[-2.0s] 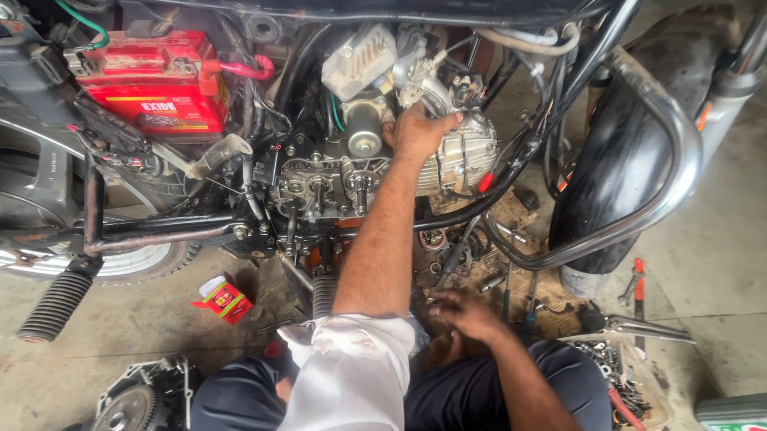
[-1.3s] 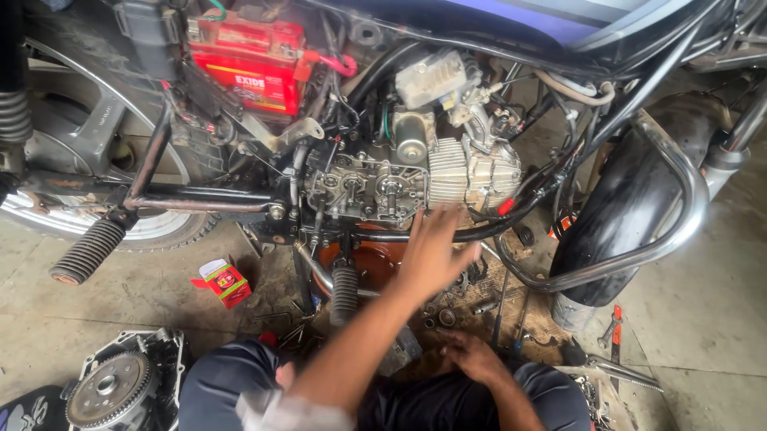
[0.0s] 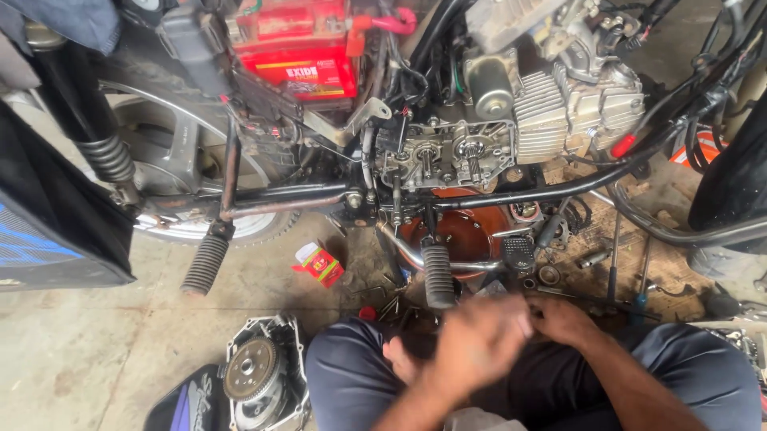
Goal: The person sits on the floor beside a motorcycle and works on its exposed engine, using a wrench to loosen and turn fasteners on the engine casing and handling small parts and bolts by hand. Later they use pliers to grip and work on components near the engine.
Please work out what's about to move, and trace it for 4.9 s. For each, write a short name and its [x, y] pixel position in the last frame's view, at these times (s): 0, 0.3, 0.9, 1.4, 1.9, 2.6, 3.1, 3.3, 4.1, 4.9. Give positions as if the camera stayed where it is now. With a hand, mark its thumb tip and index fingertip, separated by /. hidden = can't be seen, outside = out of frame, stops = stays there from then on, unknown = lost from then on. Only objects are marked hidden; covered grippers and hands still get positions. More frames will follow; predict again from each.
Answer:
small flat metal blade: hidden hidden [434, 171] [436, 171] [430, 167] [426, 175] [423, 173] [425, 174] [434, 178] [442, 200]
left hand: [523, 326]/[519, 307] [448, 185]/[422, 170] [449, 174]/[422, 182] [450, 179]/[418, 190] [448, 173]/[425, 190] [441, 179]/[414, 186] [441, 182]/[417, 196] [455, 192]/[432, 208] [452, 185]/[428, 204] [454, 211]/[423, 218]
right hand: [526, 318]/[524, 304] [524, 320]/[524, 304] [518, 327]/[517, 310] [516, 325]/[517, 308] [511, 337]/[511, 317] [515, 332]/[515, 316] [516, 332]/[516, 314] [518, 330]/[518, 311] [524, 330]/[523, 311] [468, 205]/[476, 181]

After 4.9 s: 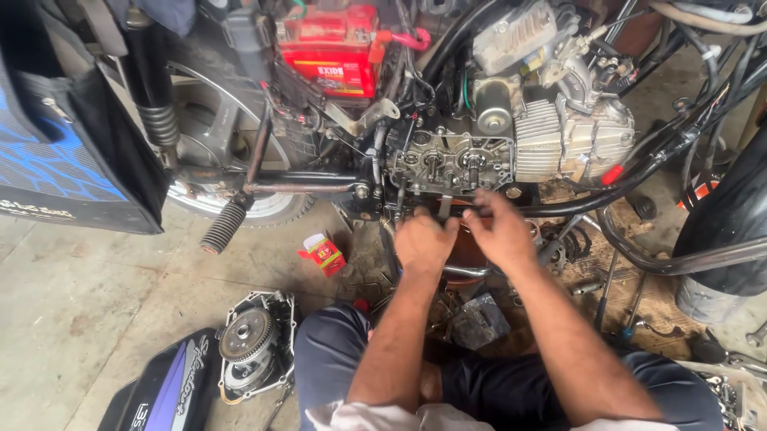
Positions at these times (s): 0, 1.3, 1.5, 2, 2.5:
small flat metal blade: [445, 208] [214, 347] [211, 350] [215, 341] [230, 346]
left hand: [455, 220]/[426, 223] [245, 362]/[236, 367] [246, 357]/[238, 362] [249, 353]/[236, 357] [252, 357]/[238, 364]
right hand: [467, 215]/[478, 195] [499, 216]/[507, 206] [481, 225]/[490, 214] [500, 224]/[505, 212] [515, 230]/[511, 229]

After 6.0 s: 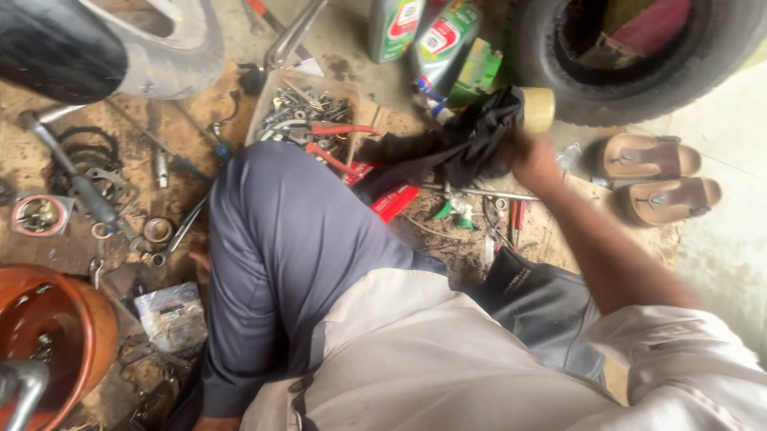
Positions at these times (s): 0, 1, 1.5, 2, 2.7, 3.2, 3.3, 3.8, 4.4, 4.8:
right hand: [497, 153]/[498, 141] [206, 233]/[196, 234] [196, 306]/[196, 289] [187, 321]/[179, 304] [193, 319]/[181, 302] [196, 315]/[188, 299] [198, 313]/[190, 298] [203, 312]/[194, 298] [203, 310]/[193, 295] [194, 301]/[182, 288]

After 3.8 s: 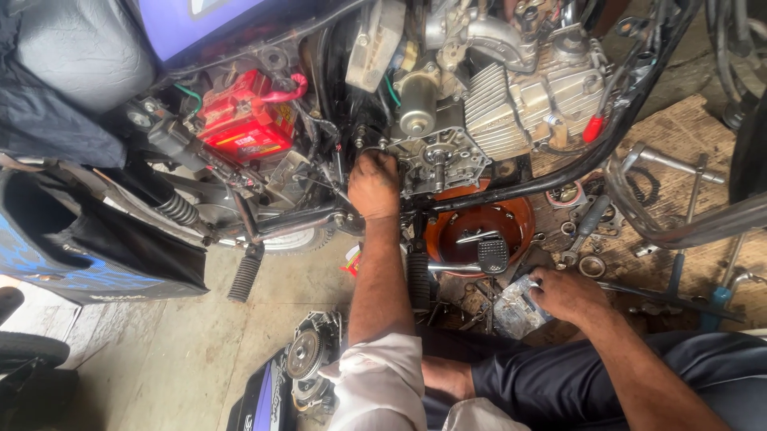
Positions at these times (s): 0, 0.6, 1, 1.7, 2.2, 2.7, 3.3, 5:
left hand: [381, 154]/[375, 157] [380, 155]/[374, 157] [372, 167]/[367, 164] [378, 161]/[372, 164] [377, 160]/[370, 167] [375, 161]/[372, 168] [382, 171]/[371, 162] outside
right hand: [531, 292]/[537, 278] [532, 291]/[538, 277] [538, 282]/[542, 267] [538, 287]/[545, 274] [533, 294]/[539, 279] [536, 295]/[543, 280] [599, 234]/[591, 226] [471, 319]/[475, 323]

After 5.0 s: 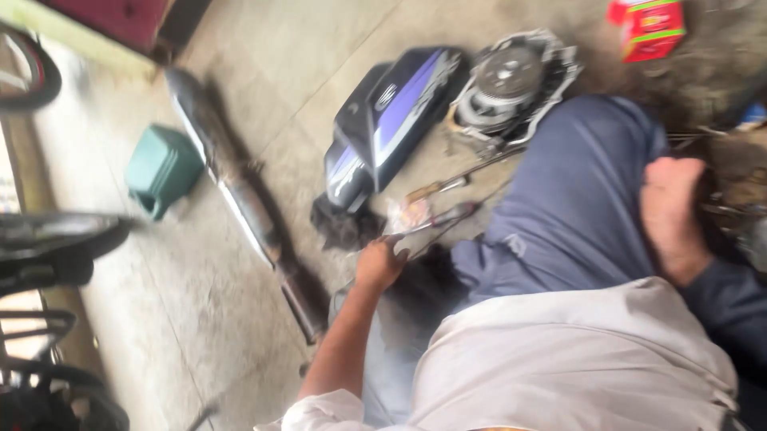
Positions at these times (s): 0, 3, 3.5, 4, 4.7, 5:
right hand: [705, 171]/[705, 178] [691, 141]/[677, 140] [617, 91]/[582, 92] outside/[744, 114] outside outside

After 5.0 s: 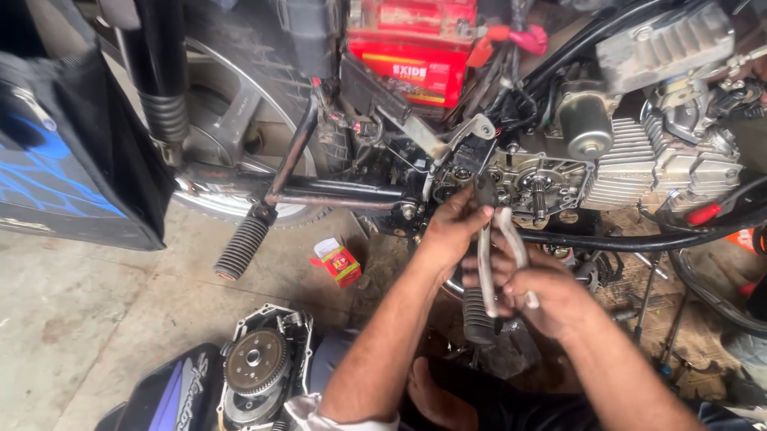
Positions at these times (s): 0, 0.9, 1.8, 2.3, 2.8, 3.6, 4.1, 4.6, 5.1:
metal pliers with pale handles: [496, 233] [501, 242] hidden hidden [511, 377] [497, 205] [497, 205] [457, 362] [453, 391]
left hand: [490, 208]/[491, 186] [490, 199]/[493, 179] [277, 322]/[280, 321] [264, 300]/[263, 303] [253, 311]/[250, 315] [264, 318]/[258, 315] [268, 317]/[259, 314] [372, 312]/[384, 302] [391, 335]/[397, 334]

